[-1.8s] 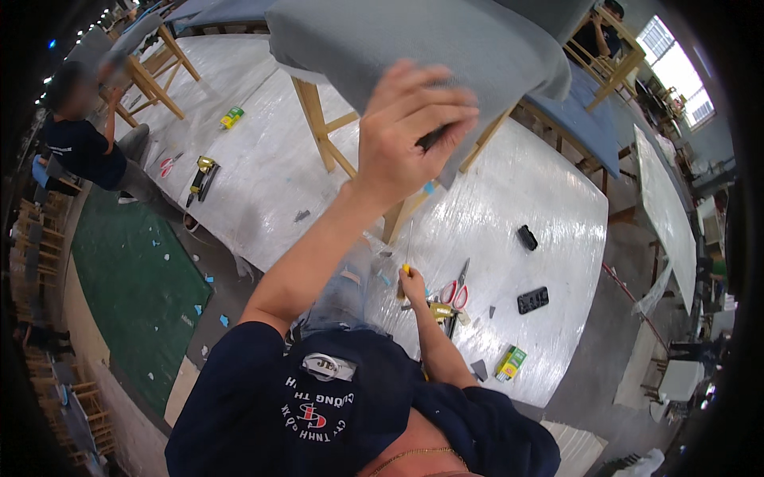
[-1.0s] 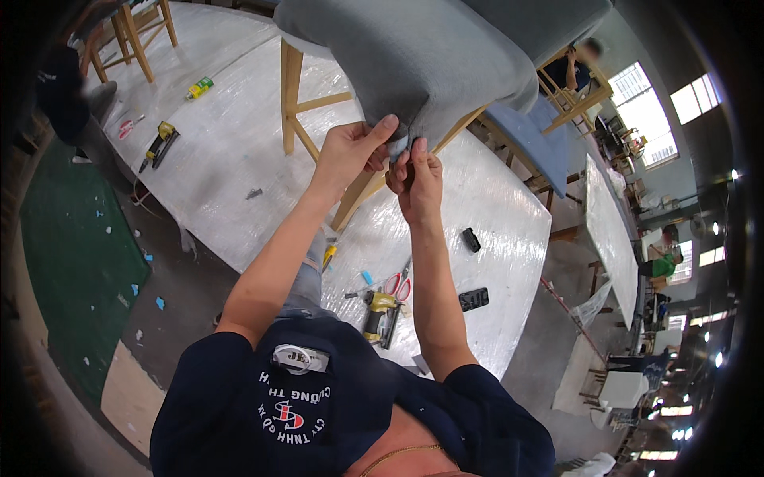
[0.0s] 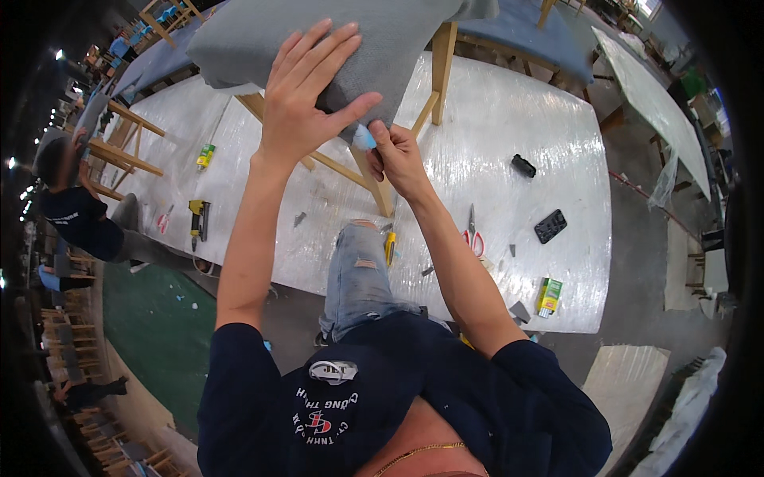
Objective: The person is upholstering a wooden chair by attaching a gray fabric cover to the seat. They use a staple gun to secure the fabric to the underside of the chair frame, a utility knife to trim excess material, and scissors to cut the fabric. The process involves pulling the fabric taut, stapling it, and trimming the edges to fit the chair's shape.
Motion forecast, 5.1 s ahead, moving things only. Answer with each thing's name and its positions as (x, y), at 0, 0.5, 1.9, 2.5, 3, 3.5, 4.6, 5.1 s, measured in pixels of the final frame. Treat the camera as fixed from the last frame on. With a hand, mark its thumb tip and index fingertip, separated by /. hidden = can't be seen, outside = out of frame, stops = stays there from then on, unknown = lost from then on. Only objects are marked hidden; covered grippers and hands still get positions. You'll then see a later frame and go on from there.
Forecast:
gray fabric seat cover: (364, 48) (352, 50) (317, 45) (330, 30) (337, 29) (366, 29) (375, 43) (380, 41)
yellow-handled screwdriver: (390, 241) (390, 241) (390, 241) (390, 241) (390, 241) (390, 241) (422, 235) (413, 146)
left hand: (369, 95)/(359, 42) (365, 58)/(365, 36) (392, 74)/(391, 28) (389, 90)/(345, 34) (376, 127)/(381, 106) (384, 99)/(380, 93) (373, 107)/(365, 103) (382, 110)/(372, 107)
right hand: (376, 123)/(371, 152) (371, 121)/(363, 151) (358, 130)/(346, 163) (338, 163)/(335, 178) (421, 182)/(417, 174) (380, 99)/(374, 92) (422, 221)/(414, 225) (422, 152)/(424, 162)

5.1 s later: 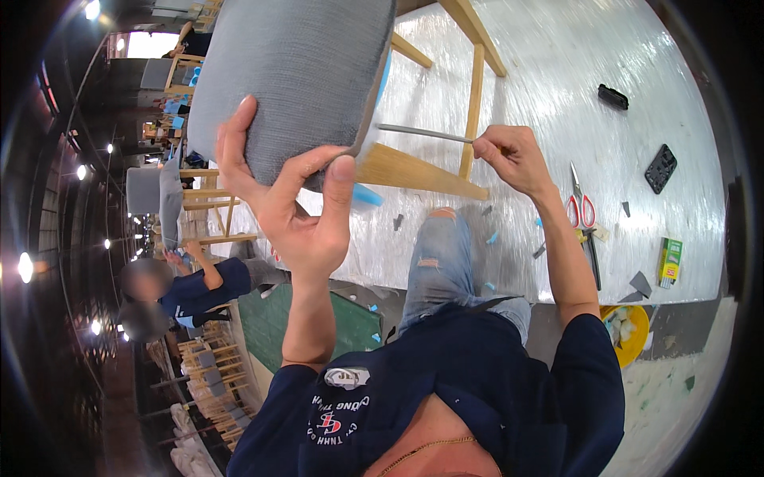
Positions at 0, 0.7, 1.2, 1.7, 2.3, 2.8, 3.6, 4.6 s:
gray fabric seat cover: (298, 78) (292, 73) (270, 83) (260, 76) (259, 92) (253, 108) (278, 131) (278, 133)
yellow-handled screwdriver: (460, 140) (424, 119) (429, 102) (479, 159) (510, 203) (521, 208) (508, 210) (508, 210)
left hand: (354, 161)/(343, 159) (373, 177)/(364, 168) (359, 154)/(276, 107) (336, 122)/(266, 105) (277, 126)/(268, 100) (305, 204)/(292, 192) (350, 175)/(377, 189) (365, 143)/(371, 108)
right hand: (472, 144)/(482, 152) (428, 117)/(447, 127) (416, 116)/(443, 122) (411, 130)/(443, 141) (507, 190)/(505, 213) (499, 177)/(506, 167) (395, 152)/(413, 189) (182, 186)/(170, 144)

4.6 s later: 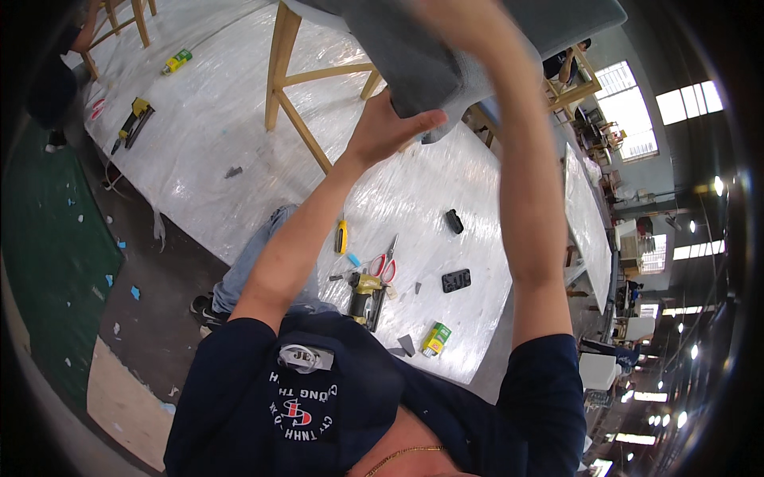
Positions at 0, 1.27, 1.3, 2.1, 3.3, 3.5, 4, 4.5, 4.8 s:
gray fabric seat cover: (412, 48) (392, 11) (387, 7) (391, 42) (400, 85) (389, 67) (405, 62) (408, 71) (397, 66)
left hand: (428, 109)/(404, 91) (429, 115)/(411, 95) (426, 111)/(408, 95) (400, 112)/(394, 92) (373, 109)/(377, 123) (377, 98)/(370, 95) (388, 102)/(373, 94) (374, 121)/(371, 94) (387, 113)/(382, 86)
right hand: outside (525, 37)/(511, 16) (531, 26)/(513, 0) (473, 101)/(457, 95) (409, 129)/(377, 154) (400, 120)/(369, 149) (366, 167)/(349, 178) (377, 281)/(383, 286) (389, 289)/(392, 295)

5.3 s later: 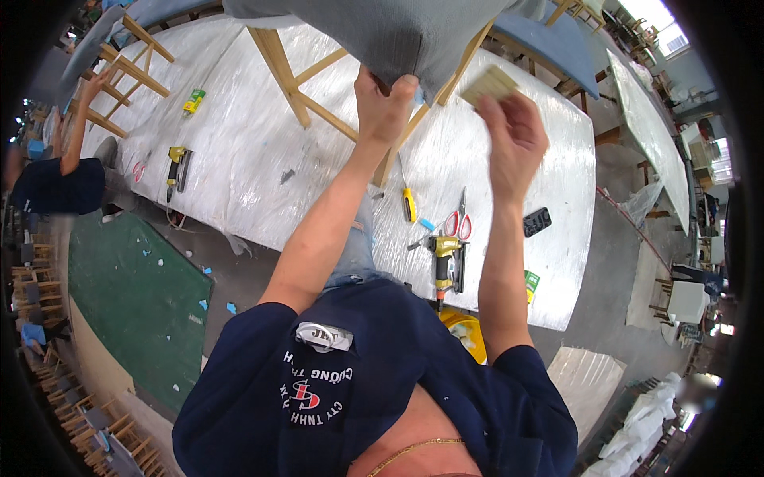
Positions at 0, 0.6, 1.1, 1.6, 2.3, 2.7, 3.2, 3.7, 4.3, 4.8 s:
gray fabric seat cover: (382, 30) (379, 8) (383, 4) (385, 2) outside outside (399, 6) (388, 6) (392, 15) (412, 5)
small flat wooden piece: (489, 87) (429, 56) (430, 57) (434, 58) (435, 175) stops
left hand: (411, 78)/(397, 57) (411, 77)/(399, 55) (411, 76)/(397, 53) (410, 77)/(398, 53) (384, 78)/(377, 56) (375, 77)/(304, 48) (433, 46)/outside (447, 38)/outside (454, 32)/outside (438, 60)/outside
right hand: (484, 107)/(491, 96) (431, 70)/(447, 54) (428, 71)/(445, 58) (436, 76)/(448, 65) (428, 89)/(403, 106) (417, 81)/(397, 112) (411, 84)/(393, 114) (409, 86)/(388, 116) (414, 94)/(399, 122) (414, 88)/(400, 117)

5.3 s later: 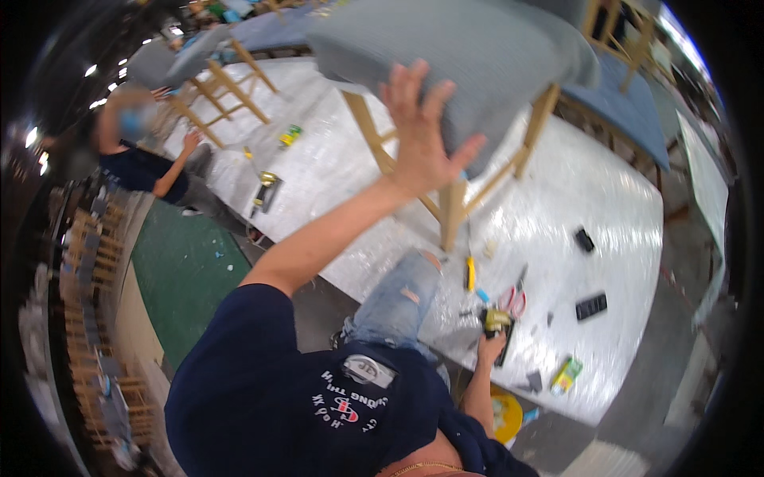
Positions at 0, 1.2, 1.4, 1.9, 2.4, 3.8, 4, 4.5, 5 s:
gray fabric seat cover: (460, 66) (425, 68) (428, 67) (426, 68) (428, 53) (446, 64) (446, 64) (446, 64) (463, 48)
yellow pneumatic staple gun: (497, 329) (516, 190) (519, 189) (523, 186) (553, 241) (503, 286) (513, 321) (506, 346) (503, 362)
left hand: (477, 141)/(445, 87) (460, 138)/(440, 86) (463, 140)/(442, 87) (459, 138)/(440, 83) (484, 139)/(448, 82) (448, 218)/(424, 169) (376, 283)/(371, 279) (393, 276)/(387, 274) (362, 59)/(369, 44)
right hand: (483, 333)/(502, 327) (493, 202)/(500, 181) (496, 201)/(502, 182) (497, 195)/(502, 172) (508, 240)/(530, 184) (486, 296)/(518, 253) (505, 330)/(527, 308) (494, 338)/(517, 334) (501, 249)/(503, 235)

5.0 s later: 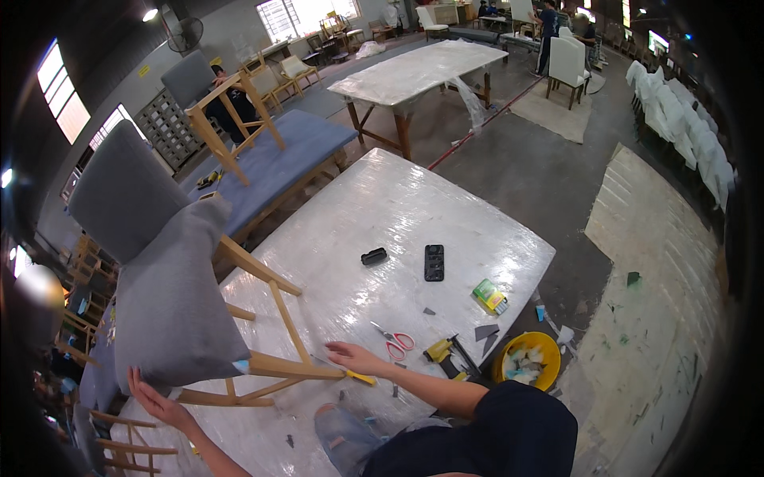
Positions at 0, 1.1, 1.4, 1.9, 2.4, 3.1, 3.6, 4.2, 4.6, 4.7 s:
gray fabric seat cover: (173, 304) (179, 330) (180, 335) (170, 335) (163, 342) (161, 364) (162, 374) (161, 377) stops
red-and-white-handled scissors: (394, 340) (394, 340) (394, 340) (394, 340) (392, 339) (390, 339) (388, 340) (255, 396) (245, 403) (246, 403)
left hand: (147, 383)/(141, 370) (163, 394)/(143, 386) (235, 400)/(215, 398) (203, 406)/(197, 405) (206, 392)/(170, 384) (203, 410)/(195, 409) (206, 409)/(204, 410) (207, 403)/(149, 390) stops
right hand: (331, 356)/(327, 345) (276, 371)/(263, 357) (238, 380)/(221, 382) (215, 378)/(210, 375) (204, 356)/(196, 346) (394, 345)/(403, 332) (393, 345)/(401, 332) (259, 412)/(244, 389) (249, 420)/(233, 398) (250, 420)/(236, 400)

